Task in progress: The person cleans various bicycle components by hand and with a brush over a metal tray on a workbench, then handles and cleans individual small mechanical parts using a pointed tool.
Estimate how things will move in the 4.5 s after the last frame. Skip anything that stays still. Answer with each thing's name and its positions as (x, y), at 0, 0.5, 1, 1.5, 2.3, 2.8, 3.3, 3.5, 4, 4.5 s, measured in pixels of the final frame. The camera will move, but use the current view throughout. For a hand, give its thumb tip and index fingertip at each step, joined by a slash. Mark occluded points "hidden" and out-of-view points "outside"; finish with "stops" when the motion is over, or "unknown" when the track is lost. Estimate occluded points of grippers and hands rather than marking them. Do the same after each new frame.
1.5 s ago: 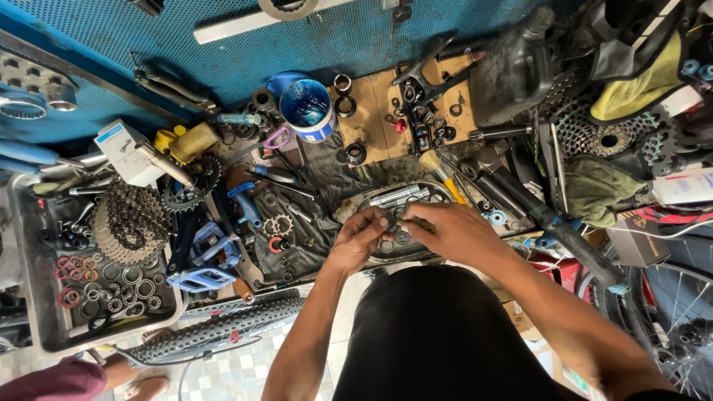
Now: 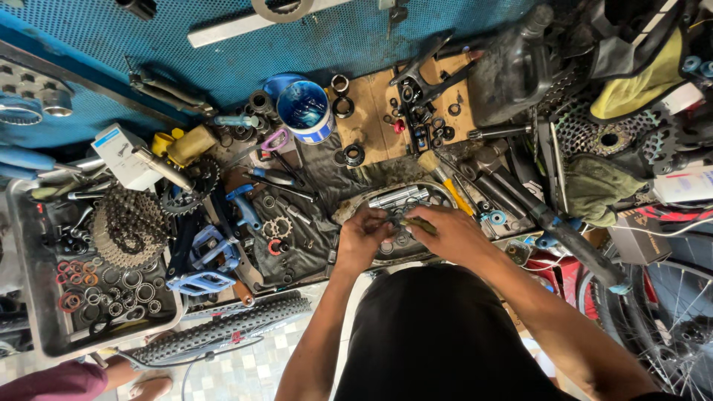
small olive-handled brush: (420, 224) (419, 224) (410, 219) (428, 220) (431, 222) (431, 220) (447, 215) (451, 216) (463, 226) (456, 267)
left hand: (387, 226)/(385, 217) (390, 225)/(387, 217) (384, 214)/(386, 214) (380, 222)/(379, 226) (375, 253)/(386, 248) (382, 238)/(379, 231) (381, 240)/(383, 230) (383, 241)/(385, 231) (384, 240)/(383, 227) (415, 280)/(415, 264)
right hand: (409, 229)/(409, 216) (406, 229)/(408, 218) (406, 225)/(405, 213) (416, 224)/(417, 209) (431, 224)/(434, 220) (424, 222)/(425, 212) (437, 217)/(436, 205) (439, 218)/(438, 204) (446, 233)/(449, 216) (454, 269)/(452, 251)

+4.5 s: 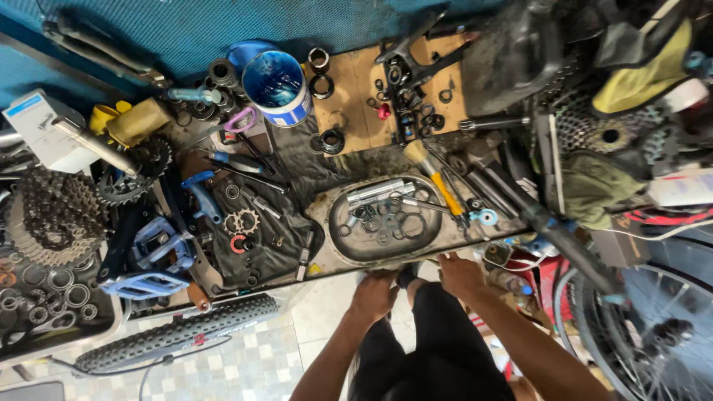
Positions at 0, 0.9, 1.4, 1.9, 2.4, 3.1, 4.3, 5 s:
small olive-handled brush: (440, 271) (430, 276) (432, 273) (440, 274) (353, 265) (339, 257) (356, 259) (387, 256)
small metal bearing: hidden hidden hidden (391, 269) (326, 256) (317, 252) (337, 259) (327, 249)
left hand: (397, 288)/(397, 269) (406, 253)/(410, 242) (408, 240)/(412, 233) (389, 271)/(391, 262) (323, 267)/(325, 253) (311, 260)/(311, 246) (323, 260)/(331, 259) (334, 257)/(331, 242)
right hand: (438, 273)/(436, 253) (435, 281)/(432, 259) (435, 279)/(434, 257) (437, 282)/(445, 264) (348, 273)/(345, 255) (331, 265)/(330, 249) (355, 266)/(354, 252) (391, 264)/(384, 249)

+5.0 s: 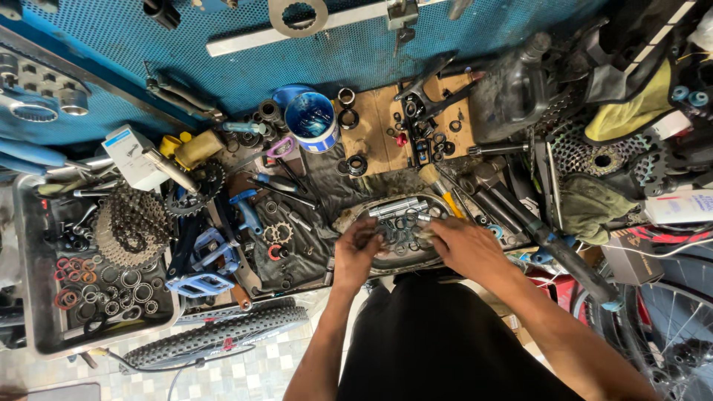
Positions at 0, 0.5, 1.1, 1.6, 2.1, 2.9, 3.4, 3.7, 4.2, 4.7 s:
small olive-handled brush: (430, 234) (415, 232) (414, 231) (402, 233) (401, 231) (432, 227) (452, 226) (451, 225) (426, 230) (425, 231)
small metal bearing: (373, 231) (387, 232) (387, 232) (385, 231) (385, 230) hidden hidden hidden hidden hidden
left hand: (380, 237)/(377, 225) (383, 236)/(384, 227) (383, 237)/(383, 229) (380, 236)/(381, 230) (375, 231)/(380, 231) (378, 249)/(374, 243) (391, 256)/(398, 248) (396, 257)/(403, 247) (378, 227)/(385, 226) (385, 232)/(386, 232)
right hand: (434, 241)/(427, 228) (407, 238)/(405, 225) (404, 237)/(403, 227) (399, 237)/(400, 226) (402, 237)/(401, 224) (434, 235)/(431, 223) (452, 232)/(451, 221) (450, 231)/(449, 220) (417, 234)/(415, 224) (411, 236)/(410, 226)

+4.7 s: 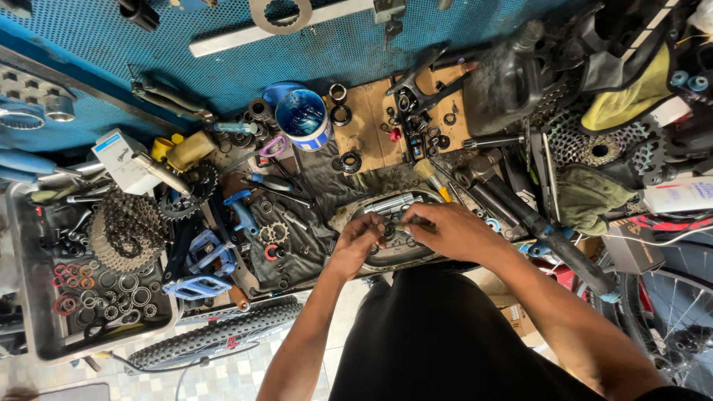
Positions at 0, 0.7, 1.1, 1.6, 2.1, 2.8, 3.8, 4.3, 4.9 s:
small olive-handled brush: (420, 225) (409, 224) (422, 227) (431, 229) (421, 225) (413, 225) (432, 220) (441, 211) (445, 207)
small metal bearing: (388, 229) (387, 223) (390, 227) (385, 224) (395, 221) (394, 221) (371, 239) hidden hidden
left hand: (381, 227)/(382, 227) (377, 221)/(380, 220) (376, 226)/(385, 223) (386, 230)/(380, 217) (391, 229)/(390, 219) (391, 229)/(389, 222) (384, 244)/(376, 239) (393, 242)/(400, 232) (396, 231)/(391, 222)
right hand: (407, 231)/(405, 221) (402, 229)/(402, 216) (410, 233)/(410, 217) (433, 237)/(429, 225) (410, 231)/(411, 220) (410, 231)/(410, 220) (427, 227)/(429, 213) (434, 215)/(436, 201) (436, 212)/(440, 198)

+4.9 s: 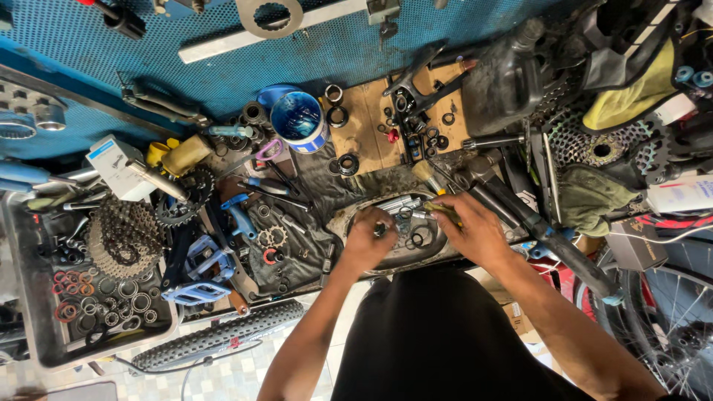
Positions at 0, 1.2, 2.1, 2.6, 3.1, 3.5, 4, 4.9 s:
small olive-handled brush: (443, 211) (422, 226) (417, 228) (411, 220) (428, 224) (437, 231) (428, 223) (424, 215)
small metal bearing: (380, 228) (395, 225) (397, 226) (394, 220) (400, 219) (392, 220) (391, 221) (400, 219)
left hand: (395, 234)/(390, 225) (395, 232)/(391, 227) (394, 228)/(391, 221) (391, 219)/(394, 219) (387, 219)/(393, 221) (385, 220)/(388, 218) (390, 223)/(393, 221) (400, 226)/(399, 222)
right hand: (435, 215)/(438, 201) (415, 233)/(416, 222) (410, 232)/(412, 222) (408, 226)/(410, 212) (420, 230)/(423, 216) (432, 238)/(434, 223) (426, 234)/(429, 218) (409, 227)/(413, 219)

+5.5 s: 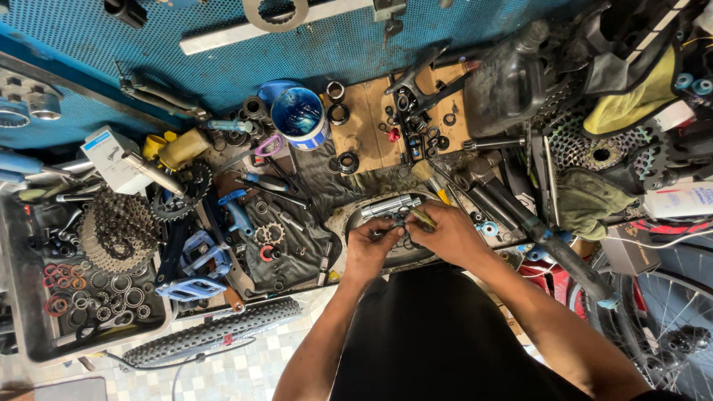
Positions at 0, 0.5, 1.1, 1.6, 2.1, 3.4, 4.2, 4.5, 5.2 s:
small olive-handled brush: (422, 217) (422, 218) (398, 168) (412, 201) (418, 219) (404, 226) (405, 232) (420, 232) (435, 231)
small metal bearing: (400, 223) (397, 227) (388, 238) (362, 233) (382, 233) (388, 222) (388, 235) (383, 240) hidden
left hand: (401, 230)/(399, 228) (403, 235)/(400, 233) (388, 241)/(388, 239) (361, 235)/(365, 229) (381, 235)/(380, 231) (386, 232)/(382, 222) (379, 236)/(382, 236) (387, 243)/(386, 241) (362, 243)/(362, 227)
right hand: (411, 228)/(412, 217) (411, 233)/(412, 223) (417, 169)/(396, 161) (408, 218)/(409, 202) (409, 238)/(418, 218) (399, 233)/(404, 222) (405, 240)/(403, 226) (414, 240)/(412, 227) (452, 237)/(436, 223)

